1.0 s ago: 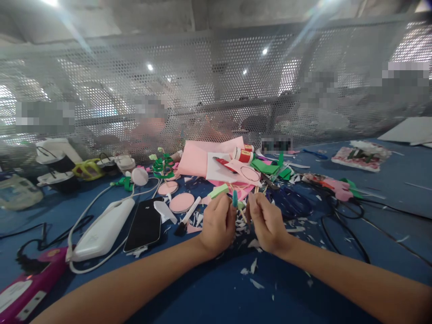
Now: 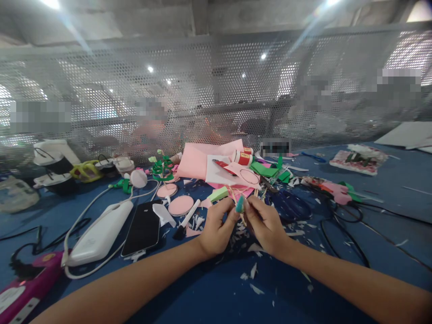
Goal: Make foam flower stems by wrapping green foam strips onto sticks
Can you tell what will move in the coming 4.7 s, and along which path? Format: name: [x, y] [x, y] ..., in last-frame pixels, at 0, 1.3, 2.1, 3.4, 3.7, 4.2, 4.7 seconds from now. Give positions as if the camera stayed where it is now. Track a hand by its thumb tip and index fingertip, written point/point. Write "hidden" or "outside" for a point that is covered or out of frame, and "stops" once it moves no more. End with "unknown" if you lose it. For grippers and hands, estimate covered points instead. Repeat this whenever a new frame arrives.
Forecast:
left hand: [240, 207]/[236, 219] [234, 206]/[242, 203] [234, 213]/[240, 202] [233, 201]/[243, 203] [234, 202]/[240, 206] [233, 207]/[240, 208] [233, 206]/[240, 209]

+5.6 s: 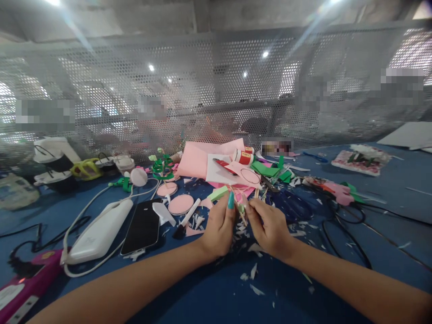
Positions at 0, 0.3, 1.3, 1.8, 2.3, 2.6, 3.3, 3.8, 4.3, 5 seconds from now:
small light green foam piece: [241, 208] [240, 211] [240, 215] [241, 212] [243, 212] [237, 206] [237, 202] [241, 202] [245, 200] [240, 202]
left hand: [234, 204]/[241, 211] [235, 208]/[244, 208] [237, 210]/[242, 214] [237, 208]/[244, 208] [244, 219]/[252, 200] [238, 210]/[245, 195] [238, 206]/[241, 194] [241, 209]/[243, 195] [244, 216]/[249, 192] [217, 184]/[217, 175]
right hand: [246, 208]/[247, 220] [244, 216]/[244, 224] [246, 212]/[251, 227] [245, 208]/[250, 224] [253, 209]/[248, 218] [260, 195]/[246, 206] [241, 203]/[234, 204] [240, 205]/[245, 200] [243, 202]/[248, 200] [239, 204]/[245, 196]

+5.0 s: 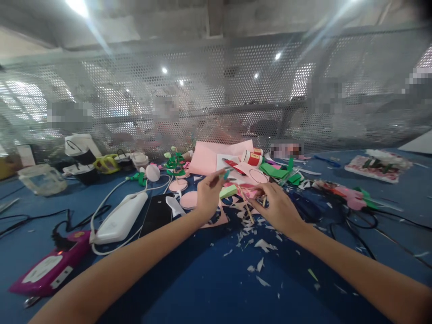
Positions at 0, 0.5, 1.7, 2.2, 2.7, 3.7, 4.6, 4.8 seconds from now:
small light green foam piece: [249, 197] [246, 198] [245, 191] hidden hidden hidden [235, 190] [235, 189]
pink hot glue gun: [348, 194] [348, 194] [328, 166] [288, 171] [281, 175] hidden [282, 171] [278, 173]
left hand: [228, 179]/[228, 172] [244, 201]/[249, 193] [244, 192]/[242, 187] [254, 197]/[256, 190] [257, 193]/[259, 185] [205, 172]/[210, 169] [234, 189]/[236, 181] [234, 190]/[235, 180]
right hand: [248, 199]/[254, 192] [255, 207]/[253, 198] [312, 172]/[328, 177] [278, 177]/[288, 181] [271, 183]/[283, 188] unknown

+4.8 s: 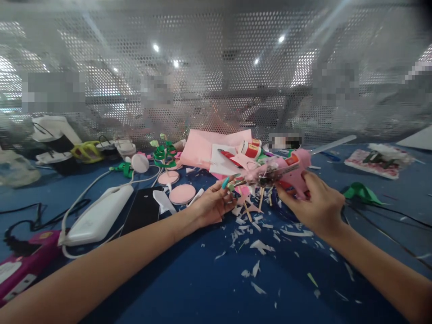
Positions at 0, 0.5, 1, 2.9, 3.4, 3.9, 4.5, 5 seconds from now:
pink hot glue gun: [285, 170] [280, 171] [280, 171] [317, 173] [331, 187] [348, 195] stops
thin wooden stick: [248, 212] [248, 212] [248, 212] [248, 212] [248, 212] [244, 207] [256, 200] [260, 188]
left hand: [229, 187]/[230, 176] [231, 189]/[230, 175] [230, 188]/[229, 180] [225, 182]/[224, 178] stops
right hand: [277, 184]/[292, 175] [279, 184]/[286, 174] [280, 185]/[285, 175] [312, 178]/[325, 191] [320, 186]/[336, 184] [247, 210]/[252, 206] [273, 202]/[277, 219] [280, 191]/[283, 210]

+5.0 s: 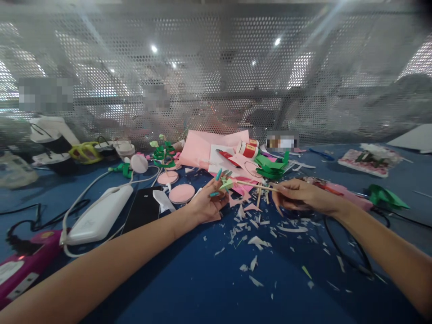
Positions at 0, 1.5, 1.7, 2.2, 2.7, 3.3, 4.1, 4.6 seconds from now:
small light green foam piece: [226, 183] [219, 179] [220, 179] [220, 177] [220, 177] [221, 175] [246, 151] [226, 170]
thin wooden stick: [257, 186] [241, 188] [242, 188] [243, 188] [243, 188] [244, 186] [256, 173] [243, 187]
left hand: [222, 179]/[222, 175] [218, 176]/[219, 174] [219, 177]/[220, 175] [219, 177]/[219, 174] [218, 176]/[219, 174] [217, 175]/[220, 171] [211, 174]/[211, 161] [226, 185]/[223, 162]
right hand: [275, 188]/[278, 207] [254, 195]/[264, 212] [254, 195]/[264, 213] [255, 194]/[265, 212] [255, 193]/[266, 212] [256, 192]/[264, 211] [261, 186]/[273, 202] [254, 193]/[255, 208]

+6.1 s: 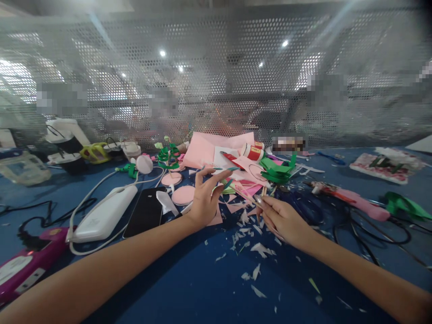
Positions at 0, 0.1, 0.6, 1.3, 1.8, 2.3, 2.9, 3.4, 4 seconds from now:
small light green foam piece: [227, 182] [228, 182] [234, 170] [275, 145] [239, 171] [234, 178] [234, 177] [233, 177] [241, 162]
thin wooden stick: [248, 195] [248, 195] [252, 186] [277, 175] [256, 187] [252, 194] [251, 193] [251, 193] [252, 185]
left hand: [222, 184]/[231, 172] [222, 185]/[231, 171] [229, 187]/[220, 162] [234, 190]/[234, 172] [237, 182]/[238, 155] [235, 181]/[245, 166] [234, 181]/[241, 170] [234, 180]/[240, 169] [237, 181]/[234, 145]
right hand: [258, 200]/[258, 215] [258, 199]/[258, 215] [261, 194]/[262, 208] [273, 185]/[272, 194] [260, 201]/[263, 207] [256, 206]/[262, 212] [255, 206]/[262, 213] [255, 207]/[262, 214] [256, 201]/[258, 212]

